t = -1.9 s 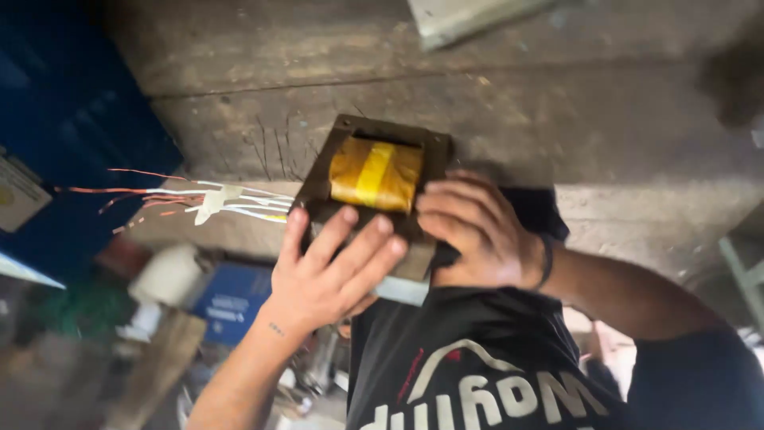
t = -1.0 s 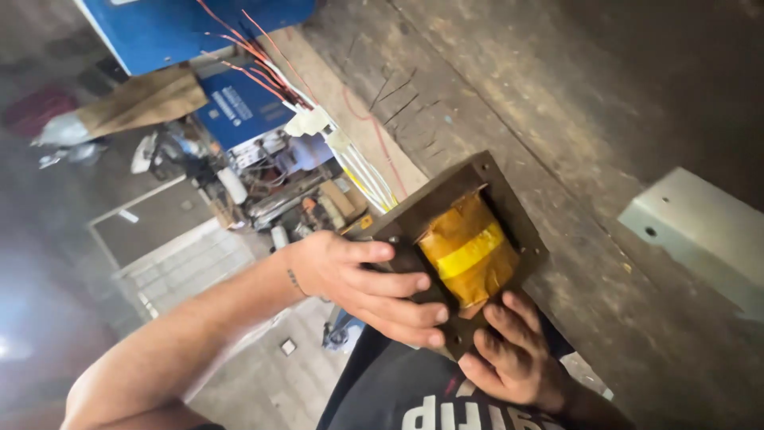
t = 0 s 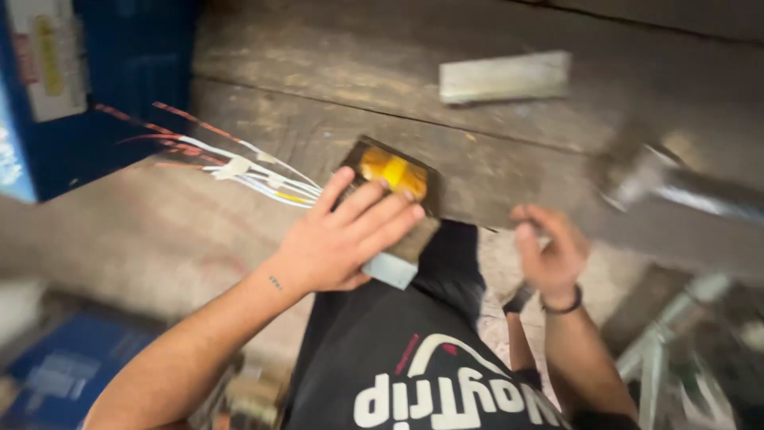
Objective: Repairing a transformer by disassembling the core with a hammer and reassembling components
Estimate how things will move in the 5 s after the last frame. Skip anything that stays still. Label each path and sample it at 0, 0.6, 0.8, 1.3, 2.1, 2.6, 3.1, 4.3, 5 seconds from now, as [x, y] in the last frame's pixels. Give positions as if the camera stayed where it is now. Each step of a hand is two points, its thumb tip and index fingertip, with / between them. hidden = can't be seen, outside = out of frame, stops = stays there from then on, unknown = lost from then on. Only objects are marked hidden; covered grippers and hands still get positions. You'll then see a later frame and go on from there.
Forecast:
transformer with yellow coil and wire leads: [388, 203] [379, 258] [376, 255] [385, 252] [382, 248] stops
small sledge hammer: [668, 182] [694, 198] [669, 231] [446, 335] [451, 322] [439, 333] [440, 341] [445, 327] [454, 336]
left hand: [357, 270]/[413, 211] [375, 282]/[413, 243] [370, 275]/[409, 238] [372, 264]/[415, 240] [367, 258]/[410, 232] [366, 260]/[408, 235] [366, 258]/[407, 237] [367, 259]/[405, 234] [369, 264]/[405, 237]
right hand: [524, 226]/[524, 212] [657, 207]/[697, 195] [640, 228]/[677, 234] [425, 337]/[450, 320] [423, 318]/[442, 312] [409, 338]/[433, 316] [416, 337]/[433, 322] [416, 333]/[437, 313] [420, 339]/[441, 321]

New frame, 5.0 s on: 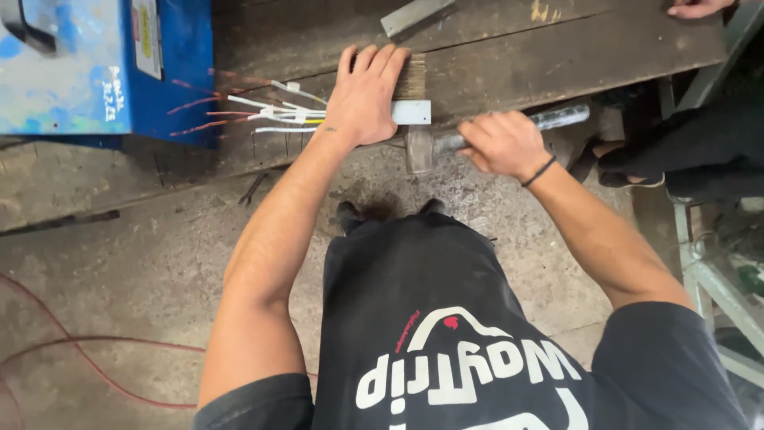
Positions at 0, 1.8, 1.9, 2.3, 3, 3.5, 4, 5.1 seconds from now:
transformer with yellow coil and wire leads: [392, 88] [389, 77] [383, 81] [387, 84] [386, 73] [387, 69] [385, 73] [390, 66]
small sledge hammer: [480, 136] [475, 134] [476, 133] [484, 136] [477, 102] [480, 121] [476, 122] [491, 124]
left hand: [389, 115]/[403, 53] [395, 105]/[396, 60] [392, 94]/[382, 80] [400, 96]/[385, 89] [391, 86]/[403, 32] [394, 84]/[400, 37] [393, 88]/[404, 23] [395, 109]/[405, 29]
right hand: [457, 153]/[465, 138] [457, 149]/[464, 129] [457, 147]/[467, 127] [463, 148]/[475, 128] [457, 123]/[470, 102] [462, 139]/[473, 120] [460, 131]/[473, 115] [473, 135]/[483, 117]

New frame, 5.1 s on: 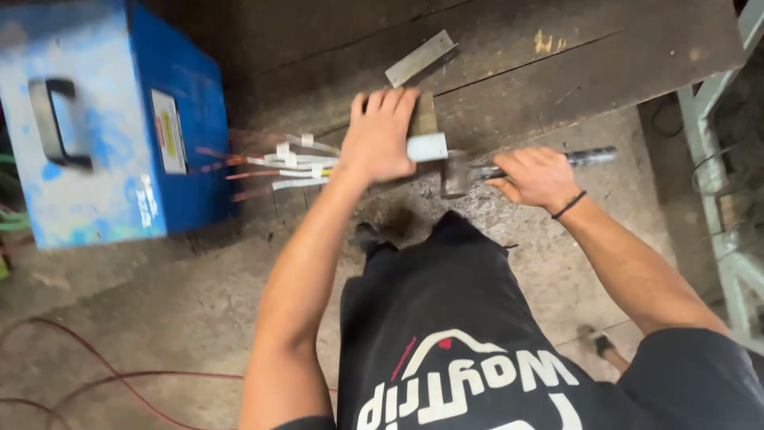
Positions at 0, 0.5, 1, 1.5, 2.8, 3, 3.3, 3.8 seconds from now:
transformer with yellow coil and wire leads: [403, 129] [404, 143] [399, 149] [402, 154] stops
small sledge hammer: [507, 167] [536, 103] stops
left hand: [411, 167]/[415, 92] [406, 197]/[415, 110] [406, 197]/[358, 178] [407, 192]/[380, 187] [384, 182]/[376, 183] [386, 190]/[387, 190] [387, 187]/[375, 184] [385, 185]/[378, 181]
right hand: [490, 180]/[499, 161] [517, 111]/[520, 92] [511, 59]/[523, 53] [407, 84]/[394, 80] [387, 127]/[367, 125] [387, 127]/[367, 124] stops

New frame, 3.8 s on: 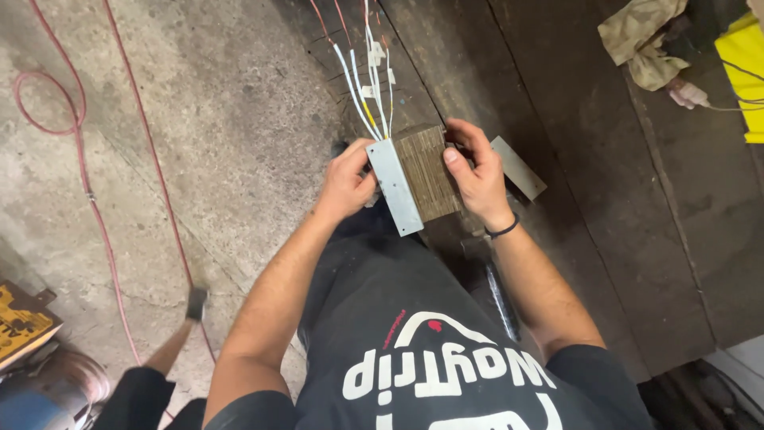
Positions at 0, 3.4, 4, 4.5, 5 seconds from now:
transformer with yellow coil and wire leads: [418, 177] [413, 169] [402, 160] [424, 168] [415, 165]
small sledge hammer: [492, 284] [311, 185] [396, 265] [523, 247] [517, 248]
grey metal angle bracket: [517, 168] [517, 168] [517, 168] [517, 168] [504, 148]
left hand: [383, 161]/[385, 152] [433, 152]/[431, 136] [416, 144]/[425, 125] [427, 169]/[441, 117] [368, 162]/[363, 118]
right hand: [448, 148]/[448, 121] [344, 199]/[370, 207] [403, 271]/[422, 266] [530, 246]/[538, 245] [497, 165]/[505, 160]

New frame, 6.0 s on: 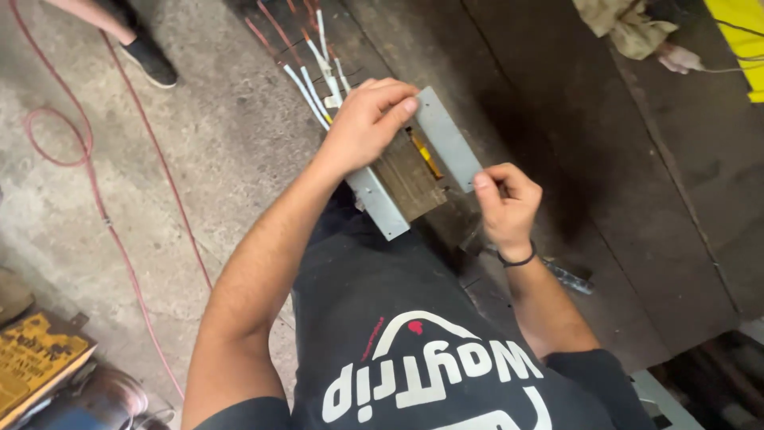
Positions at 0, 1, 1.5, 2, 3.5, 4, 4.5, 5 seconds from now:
transformer with yellow coil and wire leads: [396, 179] [396, 179] [396, 179] [396, 179] [426, 142] [419, 167] [404, 175] [374, 181]
grey metal angle bracket: [448, 139] [445, 147] [441, 153] [443, 149] [432, 150] [436, 161] [424, 164] [375, 196]
left hand: [415, 108]/[421, 107] [414, 117]/[416, 114] [414, 120]/[416, 123] [414, 122]/[415, 125] [415, 127]/[399, 122] [427, 133]/[407, 118] [408, 171]/[392, 120] [359, 207]/[354, 163]
right hand: [478, 176]/[479, 180] [474, 178]/[470, 183] [468, 186]/[461, 188] [476, 178]/[468, 185] [440, 212]/[451, 203] [440, 231]/[438, 240] [425, 204]/[401, 198] [412, 207]/[378, 195]

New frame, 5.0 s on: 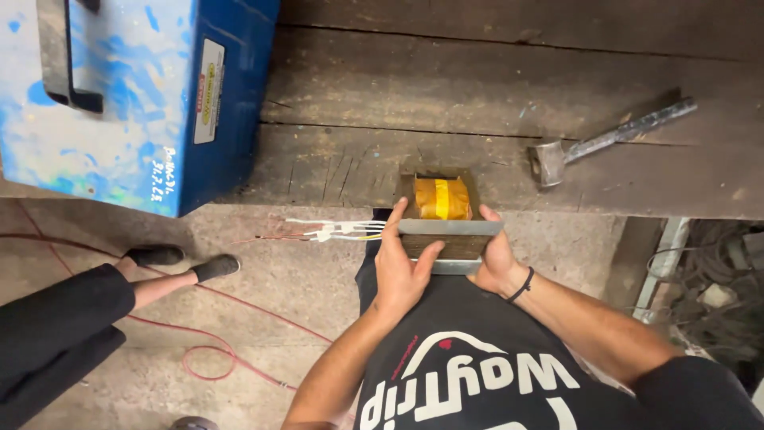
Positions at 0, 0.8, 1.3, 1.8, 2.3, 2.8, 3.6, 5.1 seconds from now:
transformer with yellow coil and wire leads: [439, 221] [467, 135] [465, 135] [463, 142] [460, 148] [464, 145] [447, 185] hidden
grey metal angle bracket: [449, 227] [473, 161] [472, 170] [470, 181] [463, 191] [466, 192] [445, 221] hidden
left hand: [443, 243]/[409, 217] [458, 185]/[424, 170] [454, 189]/[424, 179] [448, 196]/[422, 188] [438, 197]/[421, 196] [437, 198]/[424, 192] [361, 270]/[338, 270] [120, 382]/[123, 377]
right hand: [478, 201]/[445, 217] [494, 139]/[462, 148] [496, 145]/[465, 153] [489, 162]/[492, 192] [489, 170]/[497, 192] [491, 171]/[495, 182] [509, 225]/[495, 216] [68, 296]/[80, 281]

